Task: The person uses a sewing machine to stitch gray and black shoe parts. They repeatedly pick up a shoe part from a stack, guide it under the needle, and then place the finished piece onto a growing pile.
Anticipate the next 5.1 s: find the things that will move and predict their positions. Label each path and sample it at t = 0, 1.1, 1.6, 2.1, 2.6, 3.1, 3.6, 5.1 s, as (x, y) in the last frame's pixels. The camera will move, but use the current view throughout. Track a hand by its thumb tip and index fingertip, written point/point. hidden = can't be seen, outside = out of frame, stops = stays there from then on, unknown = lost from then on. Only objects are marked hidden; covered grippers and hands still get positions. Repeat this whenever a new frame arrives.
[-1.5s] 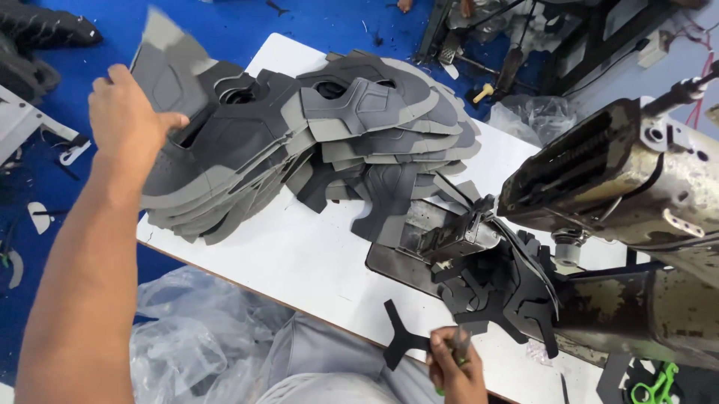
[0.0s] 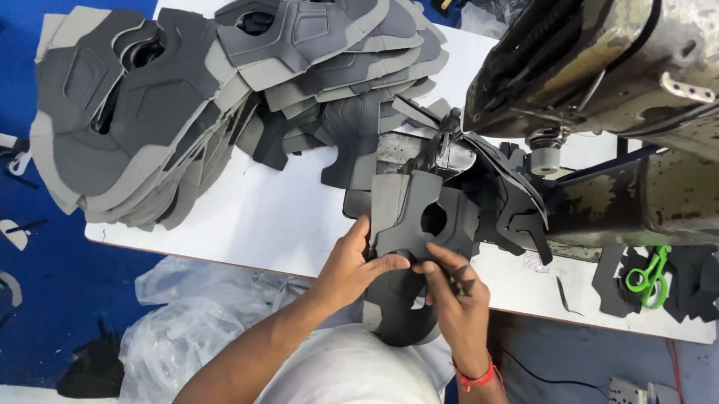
green-handled thread snips: (458, 285) (457, 271) (458, 269) (518, 268) (489, 257) (539, 271) (455, 263) (449, 260)
black Y-shaped overlay piece: (409, 233) (386, 222) (385, 220) (381, 219) (381, 220) (382, 217) (382, 218) (391, 223)
left hand: (406, 261)/(395, 226) (373, 232)/(373, 228) (374, 230)/(369, 231) (370, 230)/(367, 227) (368, 234)/(363, 233) (372, 230)/(370, 224) (372, 232)/(371, 224) (379, 235)/(376, 232)
right hand: (433, 265)/(433, 245) (432, 265)/(423, 248) (431, 262)/(421, 247) (496, 249)/(483, 242) (458, 244)/(440, 239) (522, 249)/(513, 242) (430, 255)/(419, 245) (414, 255)/(412, 245)

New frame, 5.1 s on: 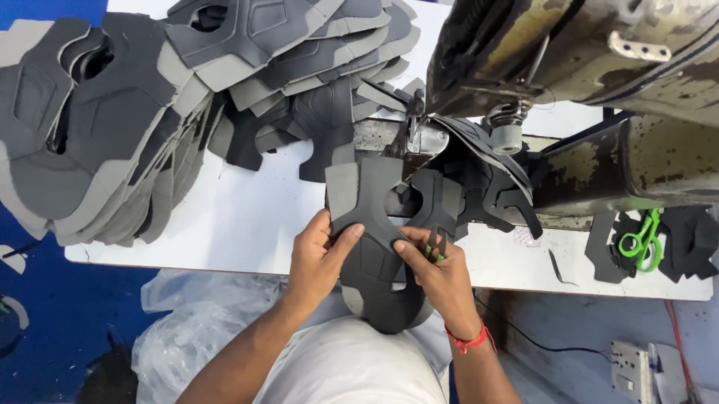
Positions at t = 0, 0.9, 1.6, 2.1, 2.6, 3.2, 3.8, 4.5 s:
green-handled thread snips: (434, 247) (471, 294) (482, 256) (484, 243) (483, 217) (474, 186) (459, 182) (452, 167)
gray and black shoe upper: (388, 241) (412, 247) (409, 221) (411, 218) (408, 211) (398, 189) (372, 195) (367, 173)
black Y-shaped overlay piece: (372, 213) (418, 232) (413, 194) (415, 188) (411, 176) (416, 155) (421, 149) (411, 129)
left hand: (358, 227)/(356, 224) (403, 226)/(402, 212) (407, 156)/(399, 157) (407, 161)/(391, 134) (393, 172)/(383, 166) (397, 128)/(392, 92) (413, 154)/(406, 103) (399, 137)/(420, 89)
right hand: (397, 244)/(395, 234) (433, 279)/(438, 264) (438, 244)/(441, 226) (440, 235)/(443, 217) (439, 214)/(443, 204) (434, 186)/(442, 181) (420, 175)/(430, 171) (420, 151)/(428, 156)

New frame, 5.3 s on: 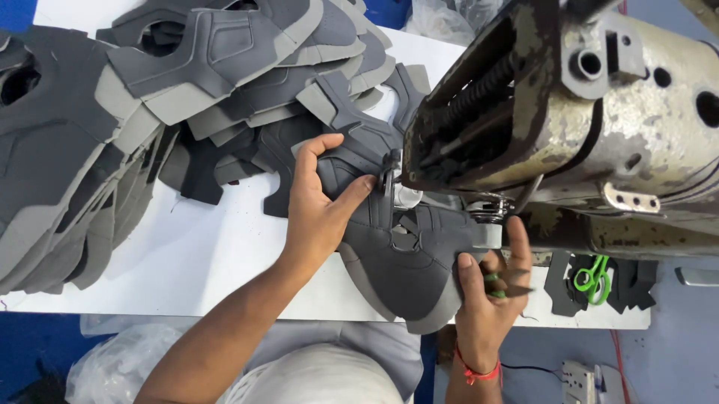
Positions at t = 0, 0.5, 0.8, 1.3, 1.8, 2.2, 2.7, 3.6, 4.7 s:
green-handled thread snips: (501, 288) (457, 309) (457, 311) (454, 316) (450, 299) (314, 220) (368, 326) (377, 313) (451, 266)
gray and black shoe upper: (393, 241) (387, 232) (388, 237) (389, 236) (394, 228) (394, 228) (394, 228) (394, 228) (385, 225)
black Y-shaped overlay piece: (368, 157) (352, 156) (352, 156) (352, 156) (352, 156) hidden hidden hidden hidden
gray and black shoe upper: (258, 151) (258, 151) (295, 165) (383, 59) (249, 63) (264, 107) (269, 49) hidden hidden
left hand: (370, 180)/(341, 141) (348, 81)/(310, 117) (394, 112)/(368, 137) (400, 52)/(401, 82) (216, 110)/(186, 76) (231, 186)/(211, 149) (272, 164)/(250, 148) (286, 78)/(249, 44) (392, 216)/(388, 193)
right hand: (464, 258)/(516, 228) (425, 280)/(494, 246) (426, 283)/(490, 247) (425, 291)/(483, 249) (431, 283)/(446, 249) (274, 206)/(322, 196) (334, 330)/(350, 320) (369, 306)/(376, 300) (418, 241)/(434, 205)

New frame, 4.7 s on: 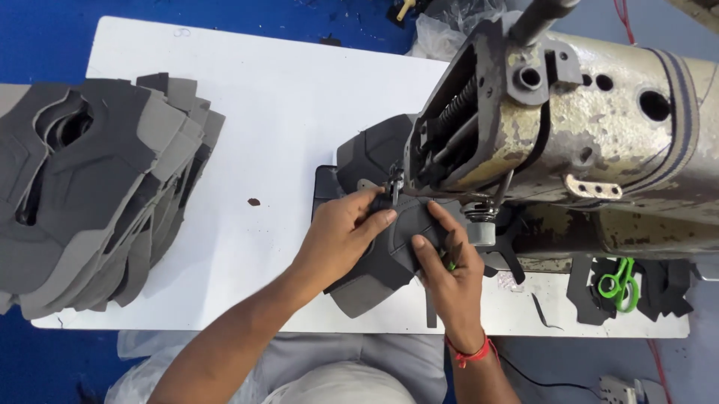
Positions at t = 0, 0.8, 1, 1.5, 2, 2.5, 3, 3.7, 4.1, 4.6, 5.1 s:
green-handled thread snips: (452, 260) (452, 242) (455, 234) (451, 224) (459, 238) (452, 224) (450, 225) (447, 225) (447, 225) (453, 227) (456, 231)
gray and black shoe upper: (388, 224) (386, 218) (387, 216) (384, 207) (387, 209) (382, 206) (388, 203) (386, 208) (396, 200) (377, 188) (382, 194)
left hand: (392, 215)/(388, 196) (393, 226)/(376, 185) (394, 220)/(375, 176) (398, 218)/(366, 162) (384, 230)/(366, 180) (386, 226)/(367, 201) (381, 223)/(368, 197) (371, 184)/(394, 176) (383, 162)/(426, 107) (372, 216)/(363, 173) (372, 214)/(357, 171)
right hand: (419, 238)/(432, 205) (415, 234)/(427, 202) (418, 226)/(429, 198) (423, 208)/(424, 194) (431, 223)/(429, 201) (416, 228)/(418, 213) (413, 229)/(420, 227) (407, 218)/(419, 219) (410, 215)/(421, 213) (422, 217)/(422, 203) (427, 219)/(424, 206)

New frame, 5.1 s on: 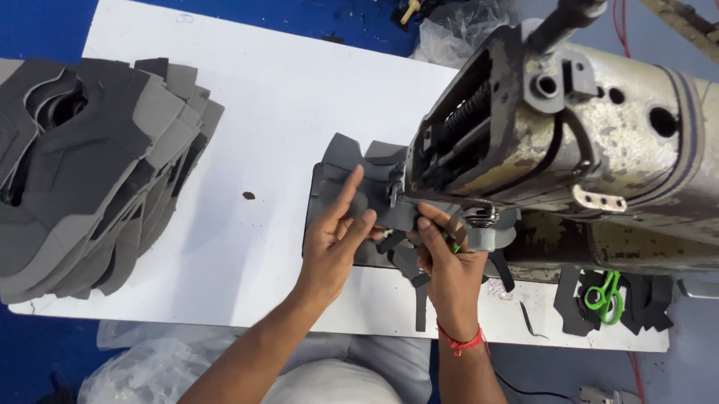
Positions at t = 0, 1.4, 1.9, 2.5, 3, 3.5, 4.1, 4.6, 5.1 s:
green-handled thread snips: (454, 237) (480, 271) (509, 252) (549, 226) (439, 309) (397, 324) (420, 323) (347, 353) (482, 358)
gray and black shoe upper: (382, 196) (343, 178) stops
black Y-shaped overlay piece: hidden hidden hidden hidden (393, 291) (344, 340) (357, 323) (283, 344) (322, 317)
gray and black shoe upper: (65, 159) (65, 159) (65, 159) (65, 159) (65, 159) (65, 159) (69, 148) (57, 261) (396, 303)
left hand: (371, 216)/(358, 171) (392, 304)/(396, 291) unknown
right hand: (425, 223)/(423, 210) (465, 254)/(456, 256) (458, 187)/(459, 183) (540, 206)/(539, 205) (407, 303)/(403, 290) (365, 328)/(367, 305) (392, 320)/(387, 313) (319, 361)/(310, 348) (468, 337)/(463, 337)

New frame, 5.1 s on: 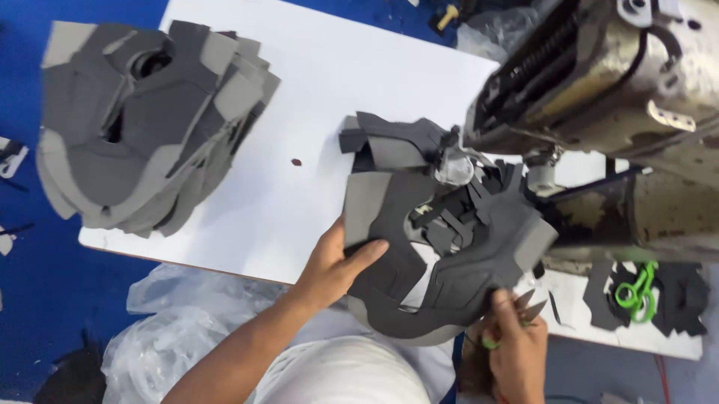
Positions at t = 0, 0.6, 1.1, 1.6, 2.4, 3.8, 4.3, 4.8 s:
green-handled thread snips: (517, 316) (470, 283) (454, 276) (460, 271) (506, 265) (460, 266) (488, 294) (487, 310)
black Y-shaped overlay piece: (364, 270) (420, 230) (412, 232) (387, 224) (372, 216) (391, 224) (423, 247) (442, 252)
gray and black shoe upper: (433, 264) (415, 260) (410, 260) (403, 256) (397, 251) (401, 253) (435, 258) (439, 274)
left hand: (381, 246)/(379, 218) (410, 259)/(400, 220) (408, 256)/(400, 214) (378, 234)/(377, 230) (367, 228)/(362, 238) (380, 240)/(367, 250) (409, 256)/(402, 235) (430, 253)/(425, 221)
right hand: (503, 297)/(498, 298) (446, 268)/(446, 249) (426, 261)/(426, 243) (436, 259)/(426, 245) (478, 253)/(473, 242) (430, 261)/(421, 250) (450, 280)/(455, 271) (451, 297)/(455, 287)

